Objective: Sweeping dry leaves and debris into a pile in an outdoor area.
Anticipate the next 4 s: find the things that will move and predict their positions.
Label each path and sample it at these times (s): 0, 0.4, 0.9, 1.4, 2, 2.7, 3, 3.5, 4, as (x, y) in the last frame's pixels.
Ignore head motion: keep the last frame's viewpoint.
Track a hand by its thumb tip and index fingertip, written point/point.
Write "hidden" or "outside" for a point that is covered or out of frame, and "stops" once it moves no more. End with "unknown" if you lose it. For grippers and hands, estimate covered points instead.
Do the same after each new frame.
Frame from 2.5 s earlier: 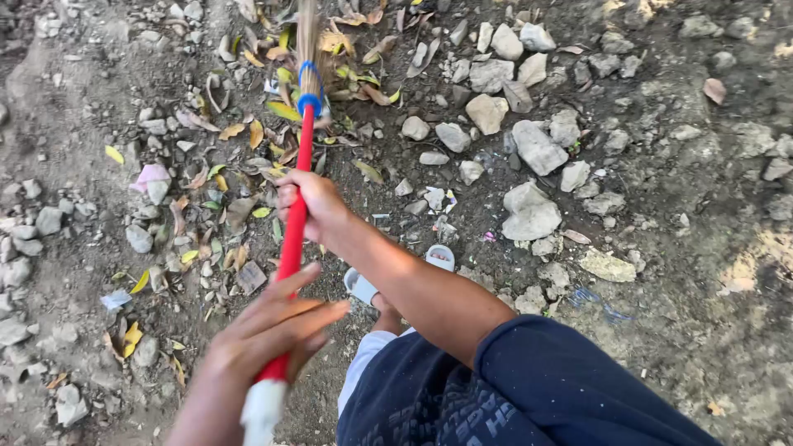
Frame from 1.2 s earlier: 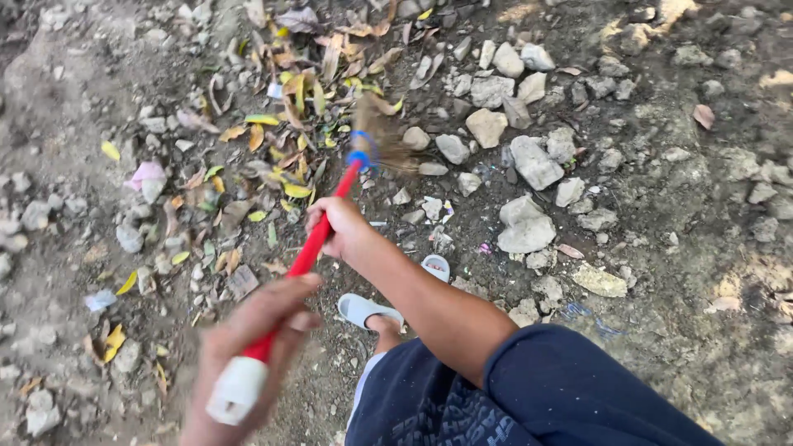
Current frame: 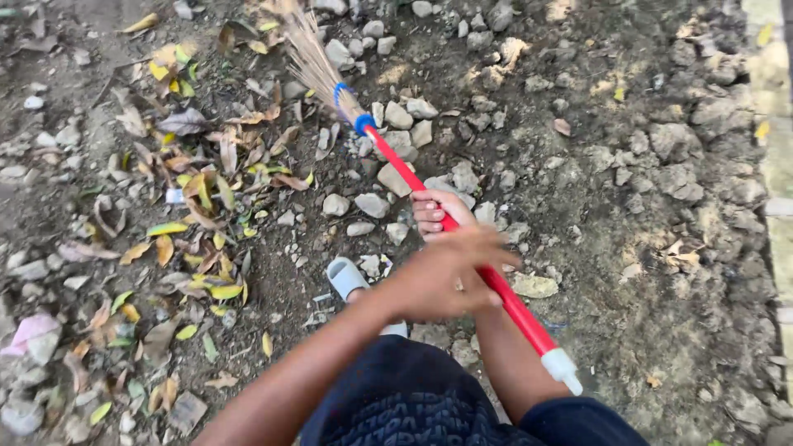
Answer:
red-handled stick broom: (399, 165) (474, 179) (471, 158) (502, 215) (537, 195) (491, 185) (469, 220) (414, 205) (287, 251)
left hand: (494, 300)/(515, 263) (397, 188)/(399, 183) (452, 174)/(453, 170) (502, 205)/(504, 200) (497, 207)/(496, 200) (470, 226)/(470, 218) (421, 253)/(421, 246) (400, 278)/(403, 266) (233, 310)/(278, 341)
right hand: (415, 189)/(433, 200) (459, 206)/(467, 202) (501, 206)/(519, 207) (520, 273)/(518, 261) (539, 261)/(537, 250) (502, 249)/(499, 236) (456, 250)/(456, 249) (434, 252)/(439, 239) (285, 260)/(294, 267)

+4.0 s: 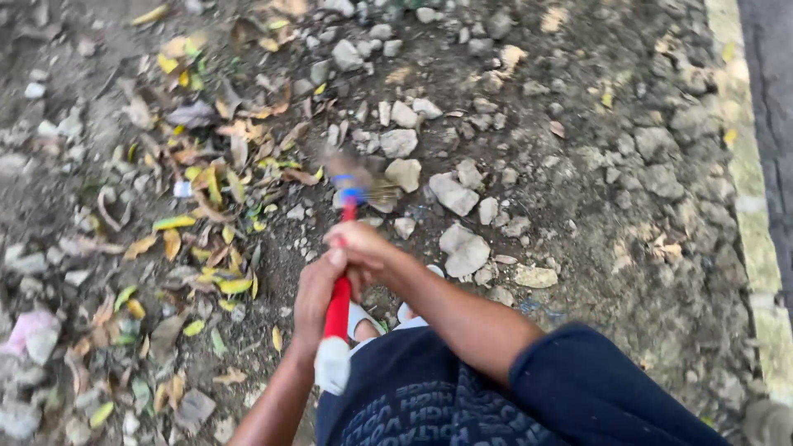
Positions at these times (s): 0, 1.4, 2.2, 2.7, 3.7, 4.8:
red-handled stick broom: (348, 219) (379, 97) (323, 330) (259, 135) (265, 310) outside
pile of dry leaves: (204, 192) (204, 192) (204, 192) (195, 213) (170, 264) (113, 286)
left hand: (337, 253)/(371, 285) (520, 104)/(521, 121) (334, 300)/(331, 294) (329, 378)/(326, 370) outside outside
right hand: (329, 236)/(335, 245) (369, 112)/(377, 124) (346, 266)/(338, 258) (283, 144)/(276, 137) (288, 302)/(281, 291) outside

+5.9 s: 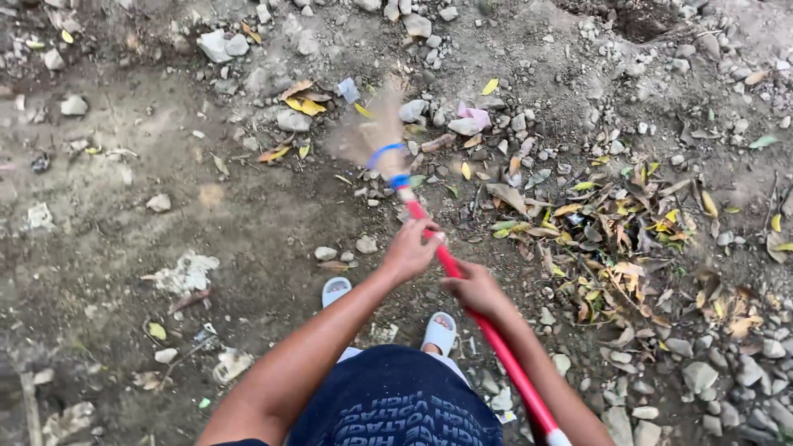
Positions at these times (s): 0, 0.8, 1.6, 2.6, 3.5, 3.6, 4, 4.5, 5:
red-handled stick broom: (416, 211) (520, 249) (528, 257) (555, 265) (264, 201) (307, 198) (291, 143) (347, 201) (315, 192)
pile of dry leaves: (610, 235) (572, 222) (599, 224) (604, 239) stops
left hand: (441, 240)/(440, 233) (373, 233)/(378, 231) (383, 248)/(379, 246) (486, 275)/(474, 270) (308, 229)/(309, 236) (341, 234)/(341, 239) (316, 181)/(313, 188) (314, 209)/(314, 218) (339, 208)/(339, 204)
right hand: (442, 282)/(445, 264) (502, 294)/(508, 289) (528, 299)/(535, 289) (536, 334)/(552, 314) (256, 234)/(277, 223) (304, 246)/(315, 233) (283, 220)/(296, 208) (338, 247)/(353, 241) (296, 262)/(317, 238)

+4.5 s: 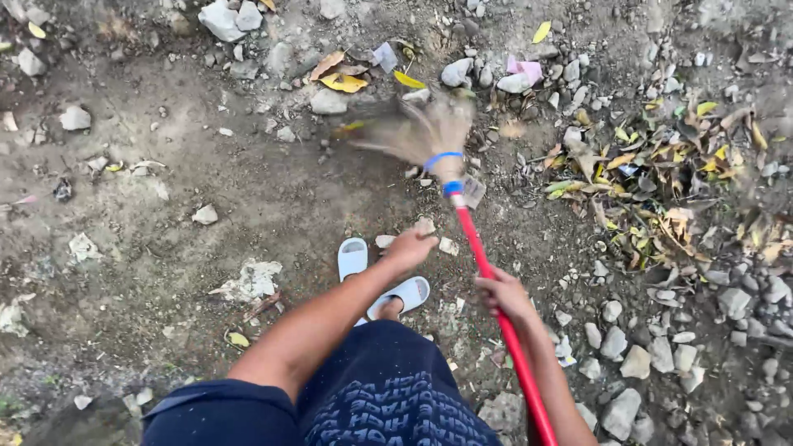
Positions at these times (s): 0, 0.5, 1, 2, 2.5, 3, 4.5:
red-handled stick broom: (468, 227) (444, 227) (555, 239) (619, 252) (611, 259) (516, 220) (300, 122)
pile of dry leaves: (650, 186) (650, 186) (650, 186) (650, 186) (729, 222) (646, 184) (646, 184)
left hand: (438, 241)/(429, 244) (465, 237)/(457, 228) (506, 246)/(493, 235) (542, 270)/(517, 258) (492, 261)/(473, 254) (492, 230)/(466, 220) (328, 139)/(309, 134)
right hand: (476, 280)/(480, 266) (457, 314)/(461, 280) (541, 301)/(550, 276) (606, 313)/(615, 288) (588, 303)/(602, 286) (511, 286)/(521, 250) (326, 184)/(326, 191)

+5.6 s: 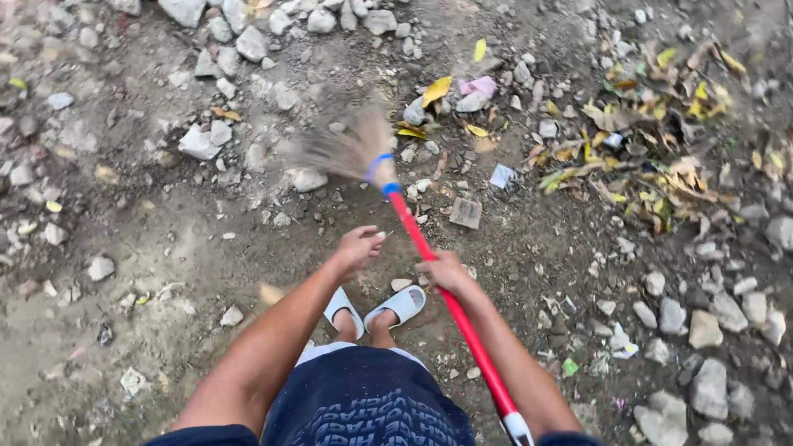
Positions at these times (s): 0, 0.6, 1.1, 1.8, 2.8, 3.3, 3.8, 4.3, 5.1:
red-handled stick broom: (406, 221) (422, 216) (498, 201) (603, 200) (227, 143) (288, 104) (478, 145) (223, 91) (179, 63)
pile of dry leaves: (644, 149) (644, 149) (644, 149) (696, 140) (647, 140) stops
left hand: (384, 236)/(376, 228) (434, 218)/(424, 216) (481, 217)/(464, 205) (465, 216)/(447, 212) (257, 155)/(261, 165) (319, 135)/(315, 138) (303, 142)/(306, 149) (246, 97)/(253, 115) (210, 77)/(205, 84)
right hand: (422, 264)/(420, 266) (451, 279)/(449, 275) (504, 261)/(502, 250) (571, 242)/(572, 240) (238, 183)/(244, 179) (285, 164)/(302, 154) (460, 196)/(468, 192) (240, 144)/(254, 137) (200, 128)/(205, 117)

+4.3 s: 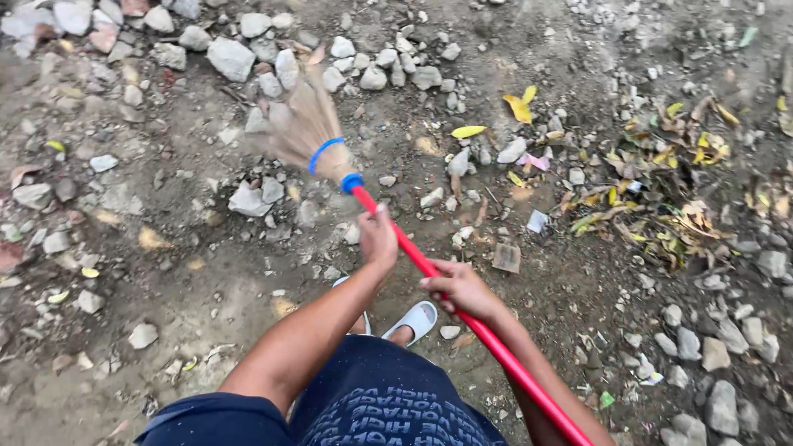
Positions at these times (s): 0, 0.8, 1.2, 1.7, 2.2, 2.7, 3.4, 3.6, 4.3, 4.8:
red-handled stick broom: (372, 208) (329, 183) (344, 163) (395, 92) (495, 187) (586, 153) (393, 91) (369, 66) (315, 58) (310, 76)
left hand: (381, 206)/(374, 215) (354, 191)/(330, 188) (273, 221)/(274, 224) (379, 97)/(386, 106) (412, 164)/(403, 161) (471, 147)/(459, 145) (335, 92)/(327, 101) (309, 76)/(309, 88) (301, 44)/(292, 45) (291, 90)/(287, 85)
right hand: (426, 281)/(420, 262) (377, 260)/(368, 242) (366, 208)/(367, 199) (428, 206)/(427, 185) (499, 220)/(496, 222) (570, 204)/(570, 200) (409, 136)/(411, 129) (384, 132)/(384, 118) (319, 118)/(336, 108) (319, 123)/(335, 114)

